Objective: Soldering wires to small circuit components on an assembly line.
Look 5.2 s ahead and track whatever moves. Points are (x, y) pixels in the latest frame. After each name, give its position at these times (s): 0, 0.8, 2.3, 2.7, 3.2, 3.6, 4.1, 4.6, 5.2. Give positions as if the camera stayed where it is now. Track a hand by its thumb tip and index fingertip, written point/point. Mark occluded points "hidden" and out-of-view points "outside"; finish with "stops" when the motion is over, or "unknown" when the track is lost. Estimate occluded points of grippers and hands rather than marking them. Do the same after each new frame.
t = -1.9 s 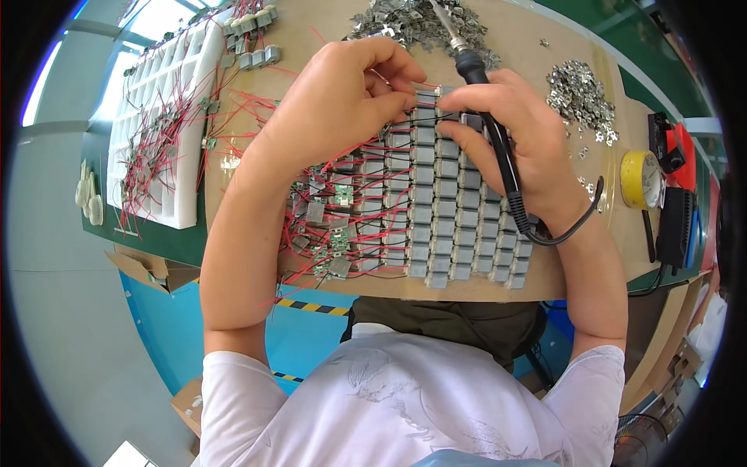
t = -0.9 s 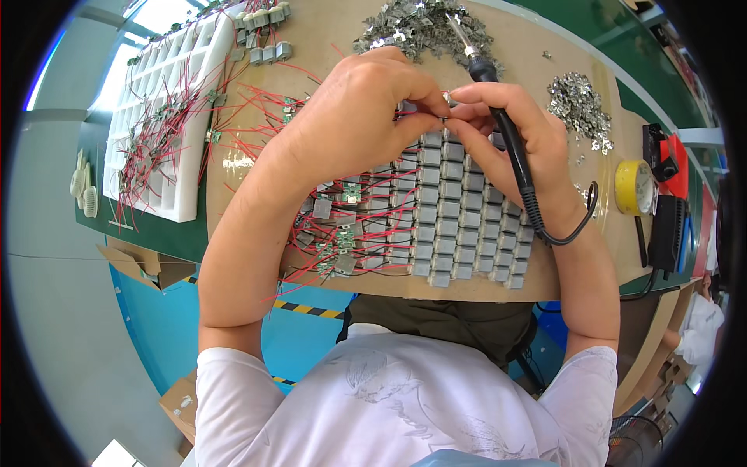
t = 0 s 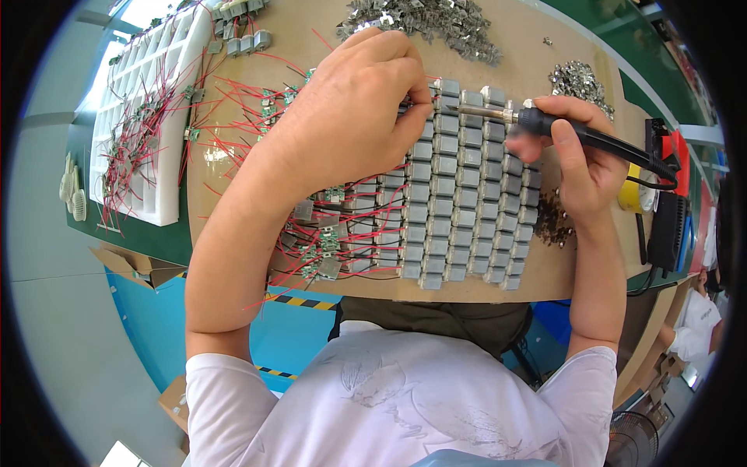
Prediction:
black soldering iron: (554, 126) (547, 128) (546, 128) (557, 127) (561, 127) (562, 124) (561, 129) (569, 130) (585, 131)
right hand: (555, 122)/(543, 100) (545, 127)/(535, 103) (546, 130)/(536, 103) (556, 128)/(548, 101) (559, 127)/(552, 101) (563, 128)/(555, 99) (562, 133)/(553, 103) (572, 133)/(560, 104) (575, 143)/(565, 105)

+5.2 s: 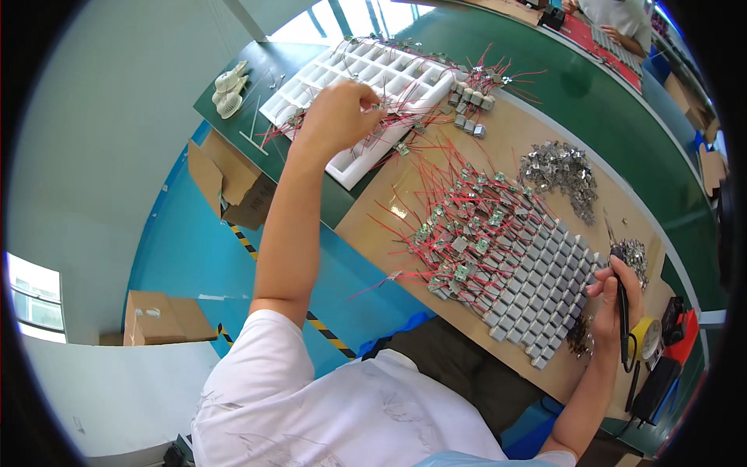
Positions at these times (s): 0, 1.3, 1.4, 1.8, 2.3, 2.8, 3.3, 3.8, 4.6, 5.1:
small circuit board with red and black wires: hidden hidden hidden (389, 110) (392, 109) (550, 251) (592, 274) (567, 292) (563, 287) (542, 284)
left hand: (383, 110)/(375, 99) (360, 88)/(352, 87) (362, 89)/(353, 87) (378, 117)/(383, 103) (397, 93)/(393, 86) (564, 232)/(555, 225) (576, 282)/(587, 248) (554, 296)/(570, 268) (550, 284)/(569, 258) (553, 280)/(558, 270)
right hand: (612, 280)/(615, 257) (611, 279)/(614, 260) (612, 279)/(614, 260) (612, 279)/(614, 262) (611, 281)/(613, 263) (587, 292)/(607, 274) (602, 273)/(620, 260) (589, 276)/(609, 257) (587, 276)/(606, 254) (582, 277)/(604, 256)

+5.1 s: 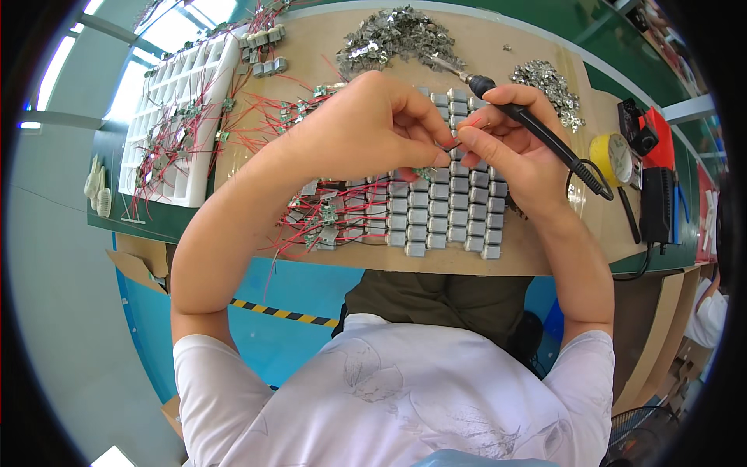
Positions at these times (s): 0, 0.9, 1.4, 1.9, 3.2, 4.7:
black soldering iron: (514, 110) (512, 101) (500, 108) (500, 109) (496, 113) (529, 105)
small circuit board with red and black wires: (425, 172) (398, 129) (401, 118) stops
left hand: (436, 159)/(440, 144) (394, 129)/(387, 125) (398, 120)/(392, 113) stops
right hand: (471, 135)/(486, 94) (521, 91)/(497, 84) (503, 100)/(486, 91) (504, 101)/(487, 91) (498, 109)/(484, 97) (529, 98)/(516, 85)

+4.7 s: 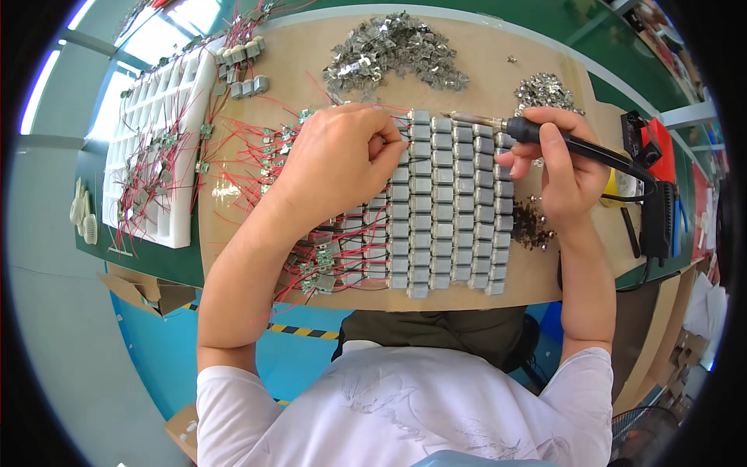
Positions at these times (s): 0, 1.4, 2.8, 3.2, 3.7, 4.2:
black soldering iron: (543, 135) (517, 158) (508, 159) (515, 158) (533, 155) (549, 150)
small circuit board with red and black wires: (400, 140) (378, 152) (382, 155) (381, 154) hidden hidden
left hand: (397, 147)/(386, 141) (390, 151)/(386, 148) (388, 153)/(382, 149) (390, 152)/(384, 148) (394, 155)/(386, 152) (376, 139)/(371, 118)
right hand: (543, 128)/(530, 112) (517, 154)/(503, 138) (508, 157)/(494, 139) (515, 155)/(503, 136) (534, 151)/(518, 132) (548, 146)/(531, 125)

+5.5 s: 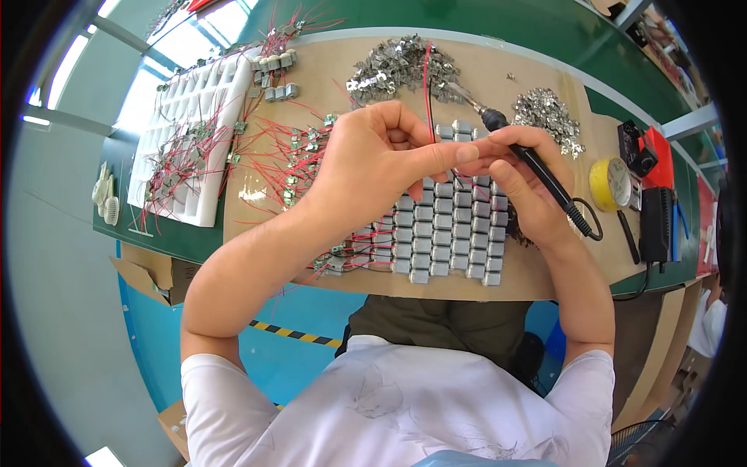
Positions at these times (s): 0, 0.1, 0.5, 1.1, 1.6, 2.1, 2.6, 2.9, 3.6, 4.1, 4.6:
black soldering iron: (517, 146) (517, 148) (527, 141) (526, 137) (534, 133) (557, 129) (549, 135) (546, 137) (543, 142) stops
small circuit board with red and black wires: (444, 163) (446, 166) (457, 201) (446, 211) (448, 203) (385, 91) (346, 71) (349, 74) (357, 77) stops
left hand: (457, 153)/(425, 152) (461, 153)/(431, 155) (469, 202)/(445, 199) (455, 186)/(448, 203) (449, 191)/(447, 195) (379, 81)/(384, 90) (333, 62)/(344, 67) (337, 64)/(345, 69) (344, 68)/(345, 74) (347, 70)/(356, 67) (345, 67)/(350, 71)
right hand: (491, 167)/(493, 133) (489, 174)/(492, 138) (489, 166)/(505, 127) (492, 157)/(505, 124) (502, 146)/(513, 115) (538, 130)/(545, 113) (528, 143)/(538, 128) (525, 145)/(536, 131) (519, 152)/(530, 137) stops

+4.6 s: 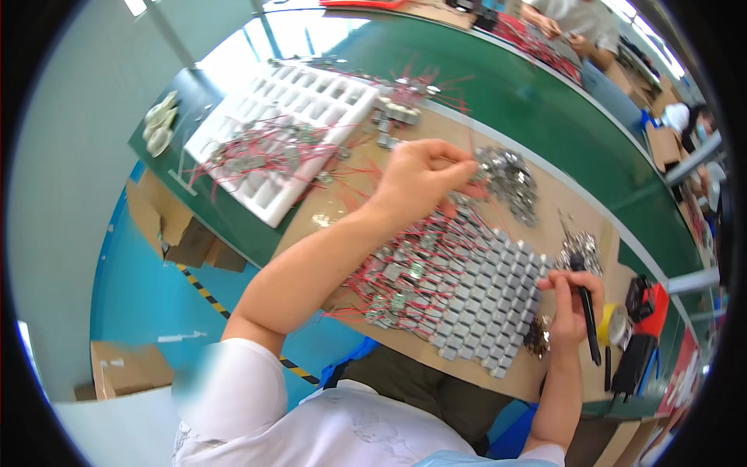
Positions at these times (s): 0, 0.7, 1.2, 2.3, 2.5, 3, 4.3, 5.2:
black soldering iron: (581, 283) (586, 276) (586, 281) (584, 283) (583, 287) (586, 290) (560, 296) (544, 289)
small circuit board with red and black wires: (480, 173) (298, 58) hidden hidden hidden hidden hidden hidden
small circuit board with red and black wires: hidden hidden hidden (251, 108) (310, 111) (504, 248) (514, 295) (483, 285)
left hand: (475, 165)/(473, 167) (284, 48)/(291, 50) (181, 107)/(180, 118) (249, 113)/(256, 113) (295, 108)/(311, 113) (494, 256)/(506, 245) (505, 299)/(509, 284) (476, 290)/(478, 286)
right hand: (561, 283)/(573, 274) (568, 277)/(577, 269) (567, 278)/(577, 271) (565, 282)/(575, 275) (561, 284)/(571, 278) (552, 299)/(576, 279) (527, 301)/(541, 288) (511, 296)/(531, 278)

